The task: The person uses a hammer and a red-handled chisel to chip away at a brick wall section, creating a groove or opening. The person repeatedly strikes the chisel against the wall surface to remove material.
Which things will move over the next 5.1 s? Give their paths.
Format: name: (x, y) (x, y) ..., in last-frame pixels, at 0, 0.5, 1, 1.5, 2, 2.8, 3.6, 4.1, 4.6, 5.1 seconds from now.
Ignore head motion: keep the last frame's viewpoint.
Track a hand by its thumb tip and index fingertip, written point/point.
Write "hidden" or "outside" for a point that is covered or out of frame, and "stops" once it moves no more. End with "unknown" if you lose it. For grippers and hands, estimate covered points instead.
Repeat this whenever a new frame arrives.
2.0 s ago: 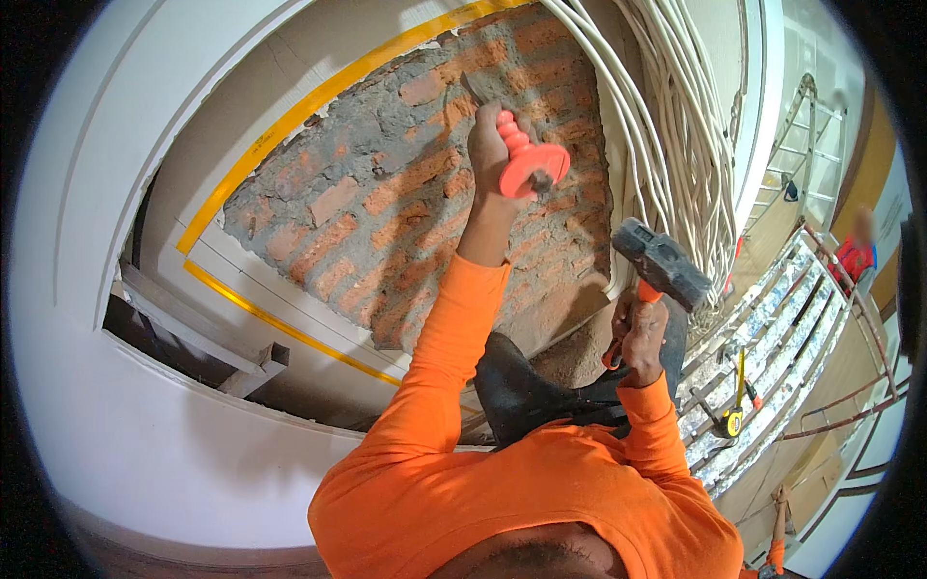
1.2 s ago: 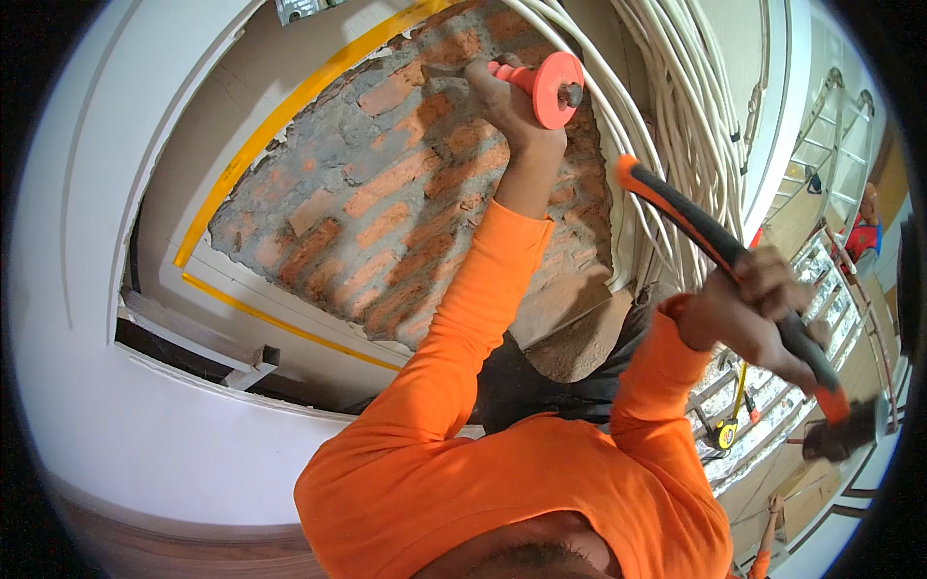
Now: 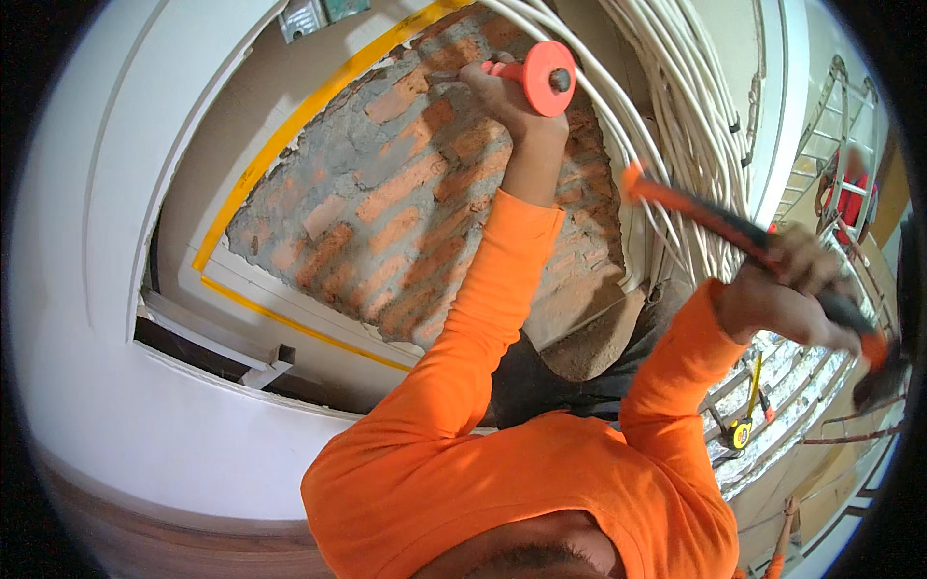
red-handled chisel with hand guard: (517, 72) (507, 71) (504, 69) (524, 69) (517, 72) (509, 159) (438, 60) (445, 31) (437, 26) (453, 15)
sledge hammer with orange and black handle: (789, 268) (727, 214) (617, 177) (728, 220) (737, 228) (684, 247) (563, 182) (552, 464) outside (447, 413)
left hand: (474, 65)/(493, 72) (470, 66)/(488, 70) (470, 53)/(489, 57) (483, 59)/(498, 62) (477, 65)/(494, 72) (476, 121)/(477, 153) (399, 48)/(419, 46) (405, 22)/(421, 15) (405, 22)/(417, 13) (423, 24)/(444, 7)
right hand: (848, 363)/(836, 277) (760, 206)/(710, 205) (626, 179)/(604, 209) (735, 202)/(682, 192) (777, 245)/(719, 210) (705, 244)/(656, 260) (577, 236)/(598, 232) outside/(559, 473) unknown

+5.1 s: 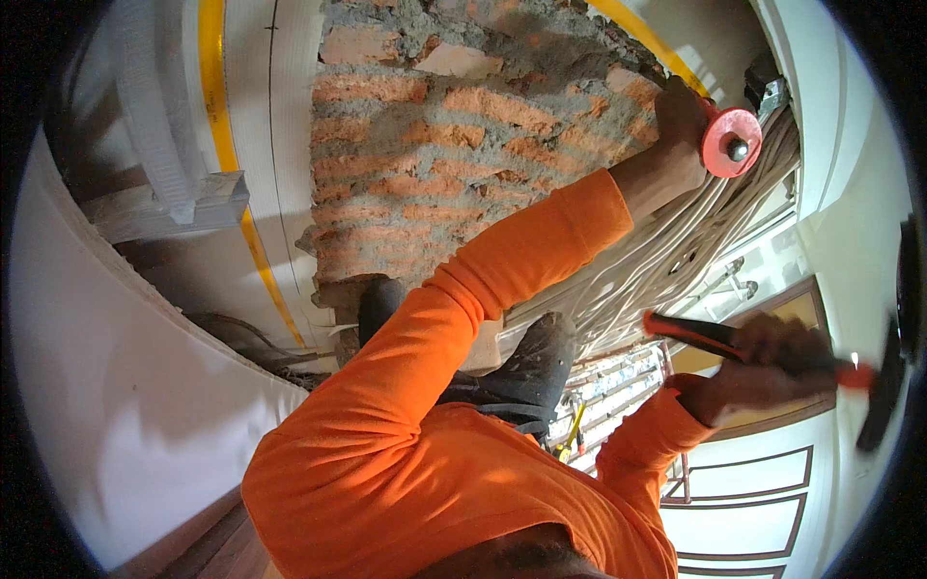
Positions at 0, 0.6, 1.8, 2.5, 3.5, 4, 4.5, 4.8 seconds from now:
red-handled chisel with hand guard: (710, 117) (707, 121) (711, 109) (711, 108) (593, 228) (624, 165) (631, 145) (620, 138)
sledge hammer with orange and black handle: (797, 362) (789, 387) (801, 368) (825, 421) (680, 308) (678, 353) (639, 255) (689, 379)
left hand: (693, 93)/(708, 105) (687, 90)/(703, 103) (711, 92)/(724, 105) (715, 98)/(722, 101) (616, 193)/(612, 211) (634, 115)/(638, 135) (635, 97)/(634, 127) (629, 98)/(623, 119)
right hand: (833, 394)/(796, 347) (816, 408)/(792, 367) (841, 391)/(805, 360) (845, 488)/(838, 429) (701, 309)/(663, 317) (695, 367)/(659, 351) (634, 262)/(616, 271) (682, 371)/(677, 341)

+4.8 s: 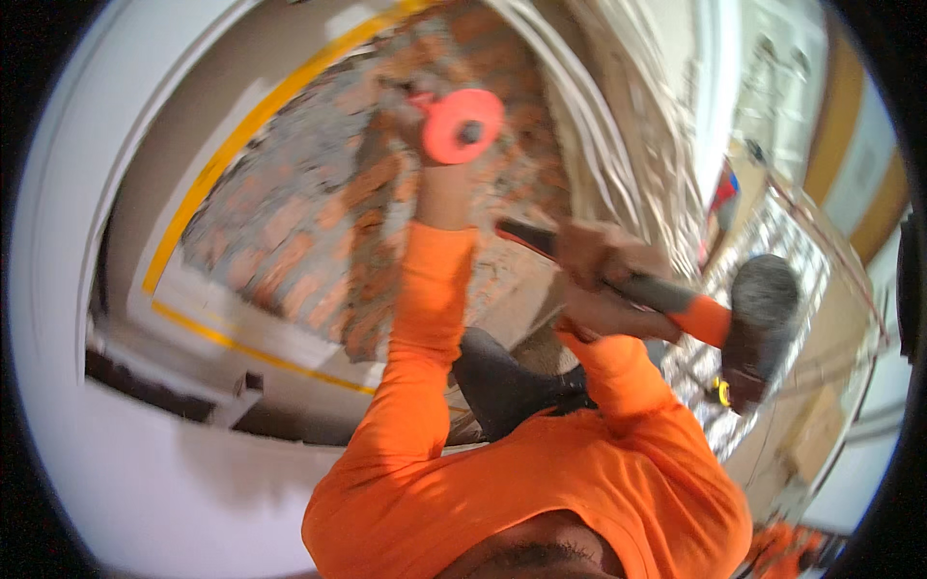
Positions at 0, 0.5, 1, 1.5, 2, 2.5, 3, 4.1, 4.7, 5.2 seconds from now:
red-handled chisel with hand guard: (432, 110) (442, 167) (476, 177) (443, 138) (447, 118) (449, 111) (447, 103) (442, 103) (442, 110) (462, 74)
sledge hammer with orange and black handle: (666, 300) (540, 241) (636, 252) (674, 284) (603, 253) (596, 249) (538, 193) (560, 219) (649, 259) (552, 177)
left hand: (395, 81)/(412, 99) (419, 128)/(435, 131) (459, 147)/(479, 155) (402, 97)/(433, 113) (402, 84)/(435, 97) (406, 74)/(433, 92) (410, 69)/(438, 85) (417, 64)/(431, 76) (405, 64)/(428, 76) (416, 37)/(438, 47)
right hand: (642, 299)/(605, 264) (536, 252)/(531, 273) (662, 263)/(605, 255) (702, 316)/(635, 284) (585, 243)/(555, 254) (575, 237)/(550, 244) (532, 203)/(529, 222) (570, 226)/(536, 230) (675, 280)/(612, 249) (560, 178)/(526, 196)

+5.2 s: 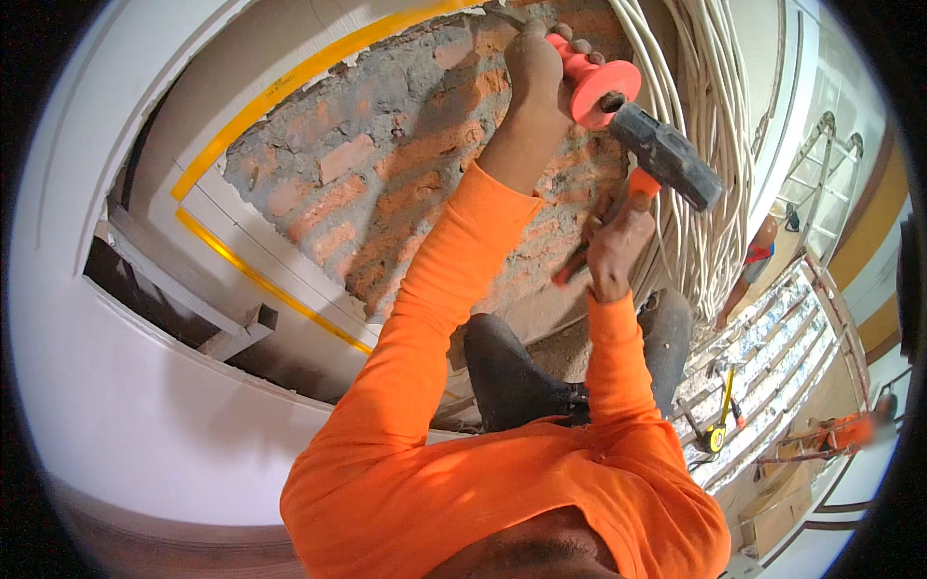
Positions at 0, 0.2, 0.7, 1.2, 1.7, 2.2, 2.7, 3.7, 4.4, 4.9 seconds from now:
red-handled chisel with hand guard: (578, 69) (575, 76) (578, 77) (588, 84) (568, 119) (559, 98) (557, 94) (560, 99) (560, 66) (564, 58)
sledge hammer with orange and black handle: (636, 194) (708, 262) (635, 212) (724, 325) (740, 307) (710, 335) (732, 347) (612, 216) (636, 226) (628, 178)
left hand: (543, 20)/(563, 36) (542, 26)/(560, 41) (545, 29)/(558, 40) (547, 30)/(565, 42) (543, 62)/(559, 81) (527, 38)/(551, 62) (523, 36)/(548, 60) (527, 22)/(556, 49) (529, 20)/(550, 43) (539, 14)/(544, 39)
right hand: (645, 197)/(604, 205) (735, 265)/(686, 252) (635, 209)/(607, 229) (759, 383)/(746, 323) (765, 340)/(720, 293) (712, 378)/(679, 309) (742, 416)/(721, 341) (622, 228)/(590, 229) (602, 230)/(610, 237) (617, 173)/(600, 195)

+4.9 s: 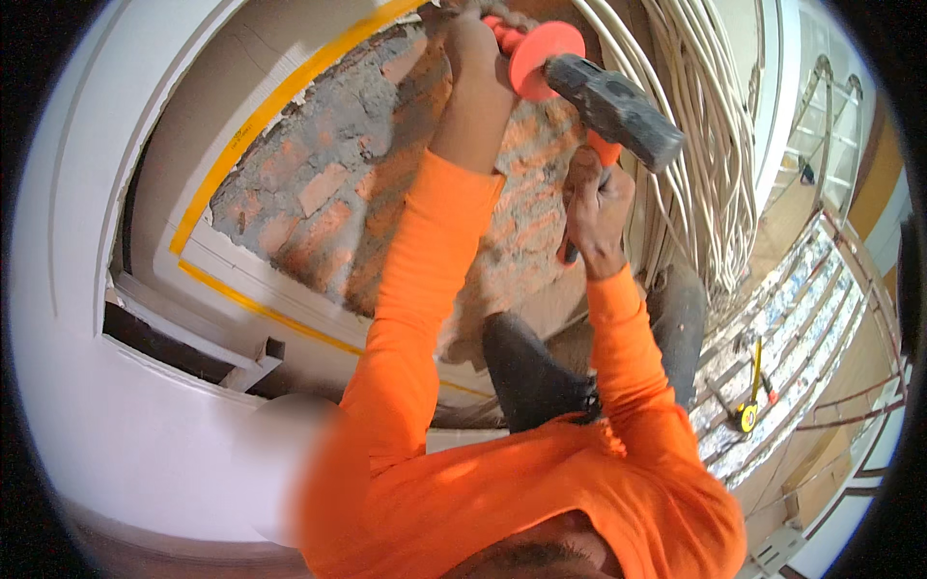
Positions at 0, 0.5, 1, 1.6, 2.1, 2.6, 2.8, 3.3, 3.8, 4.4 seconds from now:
red-handled chisel with hand guard: (511, 42) (534, 34) (524, 37) (518, 165) (579, 389) (527, 376) (482, 374) hidden hidden hidden
sledge hammer with orange and black handle: (601, 158) (790, 311) (771, 298) (645, 242) (699, 312) (687, 338) (657, 325) (565, 315) (585, 351) (620, 329)
left hand: (474, 2)/(484, 27) outside/(494, 26) (474, 1)/(484, 24) (513, 107)/(525, 135) (586, 368)/(585, 368) (551, 368)/(543, 350) (495, 370)/(484, 356) (494, 437)/(489, 438) (503, 440)/(496, 442) (510, 440)/(501, 442)
right hand: (586, 155)/(575, 181) (794, 461)/(803, 356) (816, 374)/(772, 287) (648, 232)/(631, 260) (697, 311)/(683, 322) (661, 347)/(658, 341) (639, 339)/(640, 343) (567, 336)/(578, 353) (582, 348)/(572, 351) (606, 323)/(607, 322)

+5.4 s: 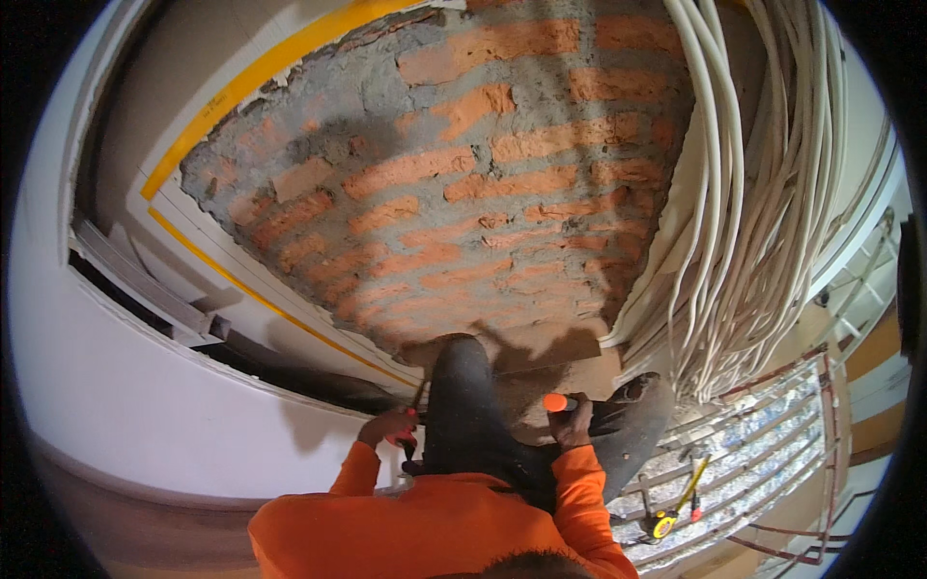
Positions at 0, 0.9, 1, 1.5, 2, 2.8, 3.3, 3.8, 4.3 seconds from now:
red-handled chisel with hand guard: (407, 420) (460, 411) (462, 405) (460, 401) (460, 396) (459, 394) (456, 394) (462, 398) (552, 232)
sledge hammer with orange and black handle: (566, 404) (567, 422) (571, 420) (568, 426) (567, 426) (561, 407) (585, 396) (637, 411) (654, 429)
left hand: (418, 423)/(412, 418) (470, 389)/(473, 395) (469, 389)/(473, 394) (466, 385)/(473, 390) (464, 380)/(470, 388) (462, 380)/(469, 386) (458, 381)/(467, 386) (468, 392)/(470, 380) (553, 243)/(568, 232)
right hand: (573, 394)/(567, 393) (554, 419)/(564, 412) (557, 420)/(565, 412) (557, 421)/(566, 411) (560, 412)/(561, 413) (560, 395)/(555, 401) (566, 409)/(569, 415) (639, 401)/(624, 420) (659, 417)/(641, 430)

